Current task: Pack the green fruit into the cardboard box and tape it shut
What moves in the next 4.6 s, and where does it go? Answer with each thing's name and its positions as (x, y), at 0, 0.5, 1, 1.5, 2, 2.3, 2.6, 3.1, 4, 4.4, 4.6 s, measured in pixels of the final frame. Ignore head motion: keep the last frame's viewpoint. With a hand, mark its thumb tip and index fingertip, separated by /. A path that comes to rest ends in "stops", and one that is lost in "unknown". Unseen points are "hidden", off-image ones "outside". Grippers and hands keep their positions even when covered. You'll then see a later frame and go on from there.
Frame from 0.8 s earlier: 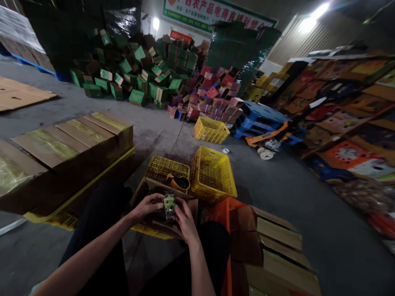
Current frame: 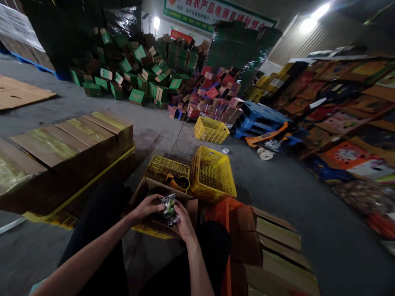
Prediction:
clear plastic pack of green fruit: (170, 209) (180, 209) hidden hidden hidden hidden hidden hidden hidden hidden hidden
clear plastic pack of green fruit: hidden hidden hidden (167, 212) (168, 205) (168, 205) (169, 205) (171, 202) (168, 208) stops
left hand: (165, 207)/(167, 200) (159, 196)/(159, 192) (158, 196)/(158, 193) (158, 196)/(159, 193) (162, 201)/(164, 198) (161, 198)/(162, 199) (161, 199)/(163, 194) (163, 204)/(165, 194) (161, 201)/(165, 194) (161, 198)/(163, 198) (161, 200)/(164, 194)
right hand: (175, 205)/(171, 200) (179, 209)/(182, 202) (171, 215)/(170, 209) (173, 211)/(169, 211) (178, 203)/(176, 202) (177, 203)/(177, 201) (179, 202)/(177, 201) (181, 202)/(179, 199) (176, 204)/(176, 205) (178, 203)/(178, 198) (179, 203)/(179, 197)

